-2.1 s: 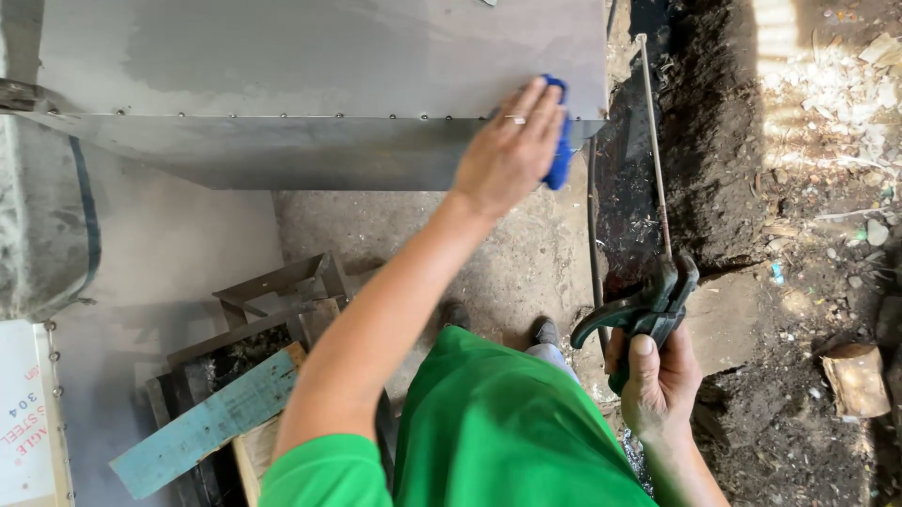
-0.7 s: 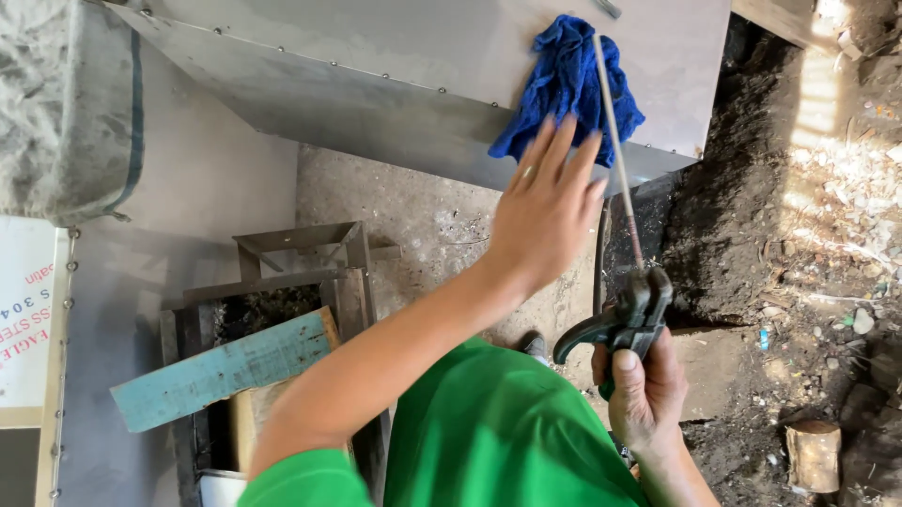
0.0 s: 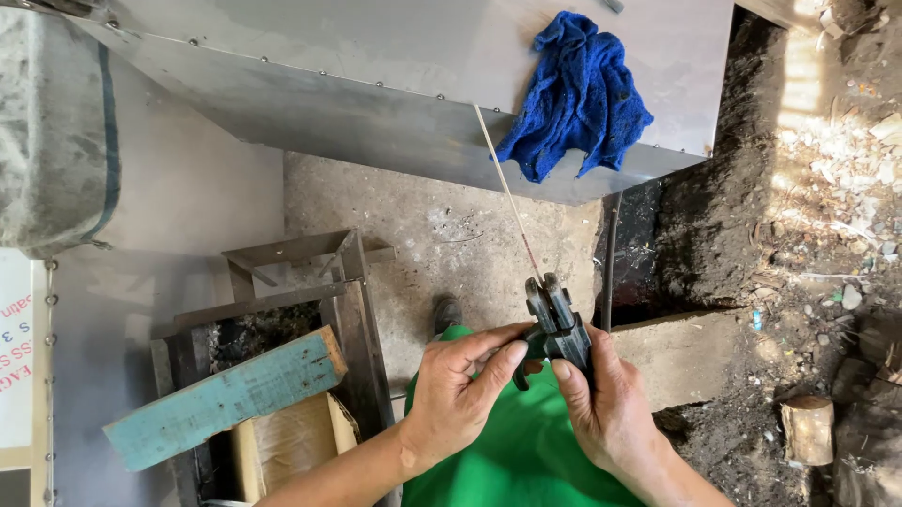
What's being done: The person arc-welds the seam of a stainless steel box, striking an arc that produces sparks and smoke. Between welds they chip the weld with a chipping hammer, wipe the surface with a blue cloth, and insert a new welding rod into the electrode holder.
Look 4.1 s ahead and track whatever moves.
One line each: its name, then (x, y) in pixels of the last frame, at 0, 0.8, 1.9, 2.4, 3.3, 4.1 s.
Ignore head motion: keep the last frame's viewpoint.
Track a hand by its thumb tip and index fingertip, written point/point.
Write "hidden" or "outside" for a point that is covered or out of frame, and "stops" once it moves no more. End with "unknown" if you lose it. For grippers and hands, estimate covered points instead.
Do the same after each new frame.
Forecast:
blue cloth: (575, 96) (575, 96) (575, 96) (580, 104) (517, 71) (532, 110)
black electrode holder with welding rod: (561, 335) (562, 335) (538, 319) (713, 327) (684, 311) (701, 282)
left hand: (522, 352)/(534, 327) (520, 350)/(533, 325) (499, 337)/(509, 314) (684, 157)/(689, 88) (515, 123)/(550, 106) (544, 164)/(557, 143)
right hand: (559, 364)/(570, 321) (558, 364)/(562, 318) (543, 348)/(549, 310) (708, 367)/(688, 314) (685, 338)/(668, 311) (697, 315)/(673, 297)

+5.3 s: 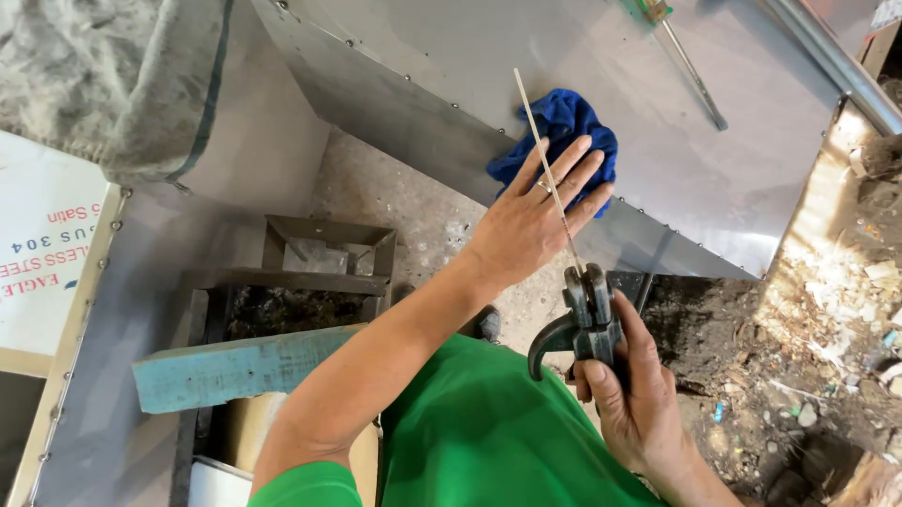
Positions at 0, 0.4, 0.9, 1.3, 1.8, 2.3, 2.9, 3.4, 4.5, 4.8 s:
blue cloth: (560, 144) (531, 141) (531, 141) (531, 141) (531, 141) (531, 141) (531, 141) (531, 141) (421, 108) (434, 111)
black electrode holder with welding rod: (592, 331) (593, 342) (564, 342) (559, 333) (552, 333) (539, 311) (535, 311) (618, 313) (656, 291) (648, 289)
left hand: (583, 219)/(613, 180) (548, 267)/(558, 250) (524, 354)/(549, 334) (521, 342)/(546, 324) (512, 339)/(537, 318) (502, 322)/(523, 305) (496, 325)/(516, 304) (532, 277)/(535, 243) (418, 127)/(451, 108) (468, 151)/(493, 136)
right hand: (592, 365)/(619, 302) (592, 379)/(625, 313) (574, 382)/(596, 315) (565, 372)/(589, 305) (559, 370)/(578, 302) (545, 348)/(563, 282) (540, 344)/(557, 277) (600, 349)/(638, 284) (642, 324)/(685, 260) (642, 322)/(683, 261)

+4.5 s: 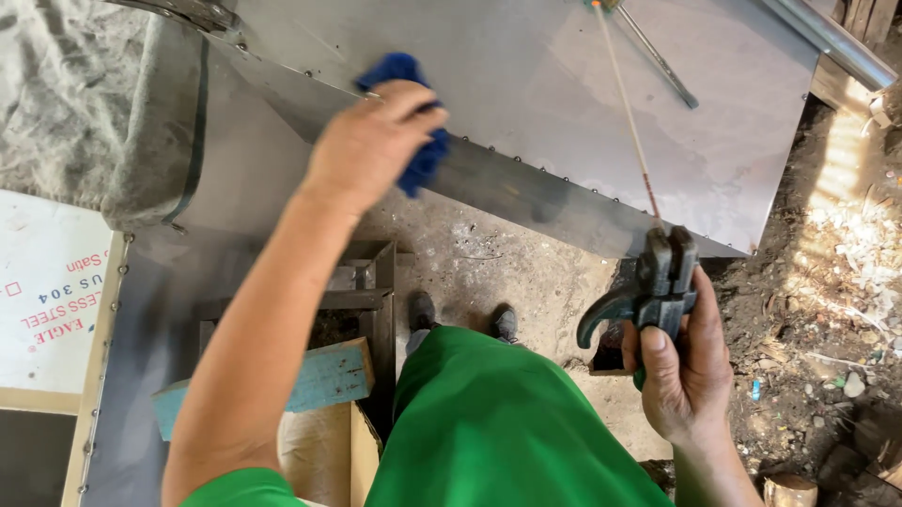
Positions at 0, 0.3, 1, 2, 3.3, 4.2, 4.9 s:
blue cloth: (409, 120) (422, 122) (491, 139) (409, 133) stops
black electrode holder with welding rod: (658, 299) (650, 296) (618, 284) (582, 300) (489, 327) (450, 294) (435, 276)
left hand: (407, 138)/(440, 117) (459, 159)/(484, 143) (513, 172)/(537, 150) (498, 207)/(496, 174) (443, 342)/(471, 320) (415, 311)/(440, 287) (401, 294)/(423, 271)
right hand: (646, 333)/(687, 266) (645, 330)/(684, 266) (612, 316)/(631, 253) (586, 338)/(619, 266) (500, 362)/(513, 293) (464, 323)/(463, 262) (450, 304)/(448, 243)

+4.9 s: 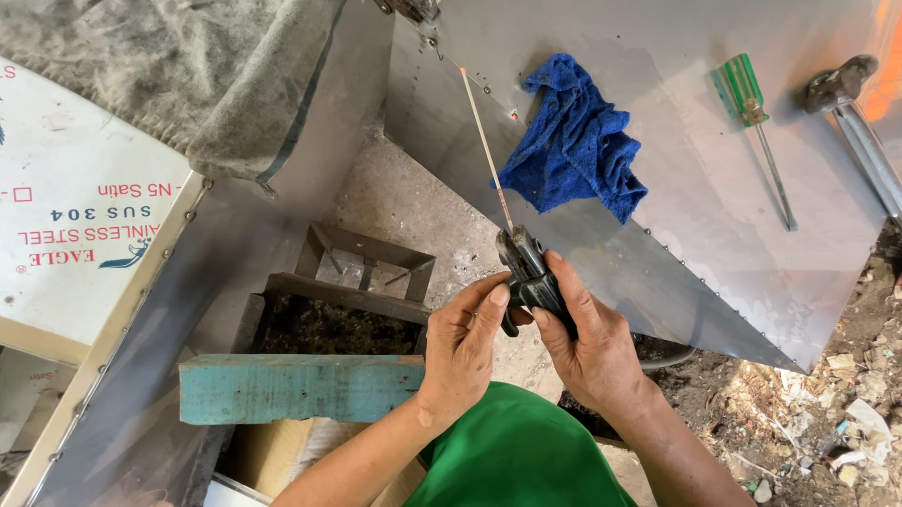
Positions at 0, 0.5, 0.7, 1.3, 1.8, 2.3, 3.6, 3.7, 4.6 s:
blue cloth: (571, 141) (571, 141) (571, 141) (474, 46) (414, 18) (471, 70) (432, 34) (510, 112) (694, 232)
black electrode holder with welding rod: (534, 284) (532, 283) (551, 292) (697, 318) (707, 322) (715, 324) (705, 351) (706, 360) (662, 471)
left hand: (500, 296)/(518, 277) (497, 294)/(509, 275) (501, 286)/(520, 269) (483, 75)/(493, 41) (410, 27)/outside (452, 96)/(475, 79) (416, 73)/(442, 37) (490, 145)/(515, 115) (666, 267)/(689, 265)
right hand: (539, 316)/(558, 254) (537, 313)/(557, 251) (554, 319)/(580, 265) (678, 345)/(725, 299) (693, 344)/(736, 301) (700, 350)/(751, 311) (697, 371)/(736, 342) (697, 377)/(734, 351) (652, 483)/(683, 459)

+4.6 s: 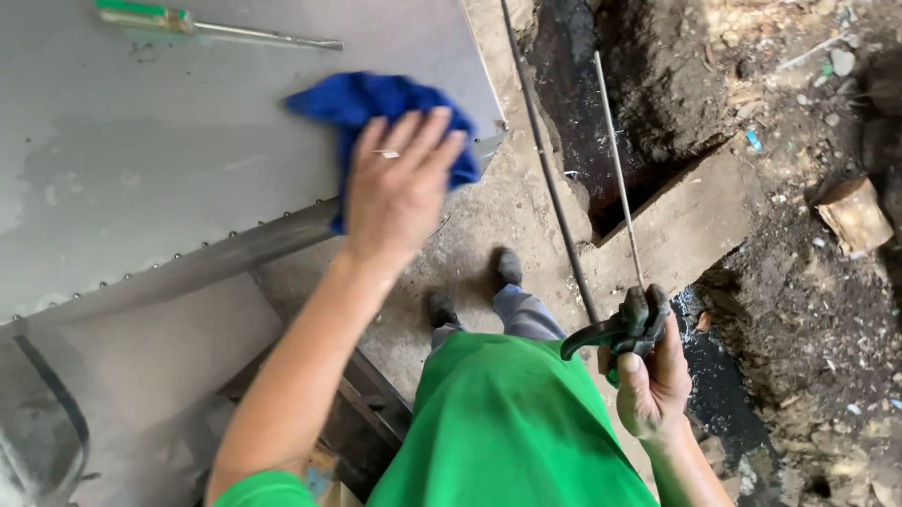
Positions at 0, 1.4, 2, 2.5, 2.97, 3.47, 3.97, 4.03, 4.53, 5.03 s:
blue cloth: (388, 127) (454, 191) (552, 157) (468, 187) (497, 136) (344, 91) stops
black electrode holder with welding rod: (630, 331) (666, 335) (653, 349) (662, 340) (653, 313) (638, 296) (579, 282) (545, 298) (440, 390) (481, 430)
ball-peen hammer with steel handle: outside outside outside outside outside outside outside outside outside (467, 81)
left hand: (443, 154)/(454, 129) (445, 216)/(451, 208) (533, 209)/(543, 184) (475, 215)/(470, 218) (486, 191)/(489, 185) (460, 131)/(441, 94) (595, 342)/(590, 275) (598, 347)/(590, 283) (511, 332)/(498, 330) (518, 342)/(509, 339)
right hand: (623, 355)/(653, 294) (658, 366)/(688, 314) (647, 371)/(675, 323) (657, 358)/(687, 314) (650, 335)/(671, 288) (636, 320)/(654, 274) (599, 300)/(597, 268) (569, 315)/(574, 274) (366, 23)/outside outside

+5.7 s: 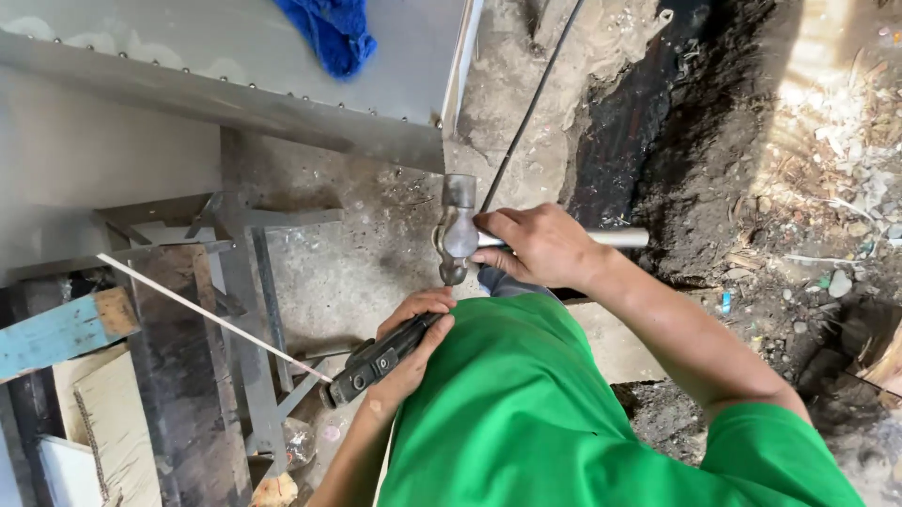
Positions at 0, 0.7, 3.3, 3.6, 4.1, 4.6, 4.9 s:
black electrode holder with welding rod: (378, 361) (378, 374) (359, 359) (461, 300) (559, 300) (557, 334) (560, 316)
ball-peen hammer with steel handle: (514, 237) (504, 205) outside stops
left hand: (449, 320)/(445, 312) (445, 330)/(440, 321) (421, 324)/(409, 312) (485, 299)/(478, 284) (508, 318)/(511, 300) (559, 347)/(553, 333) (558, 339)/(556, 325)
right hand: (475, 257)/(481, 220) (459, 232)/(477, 201) unknown

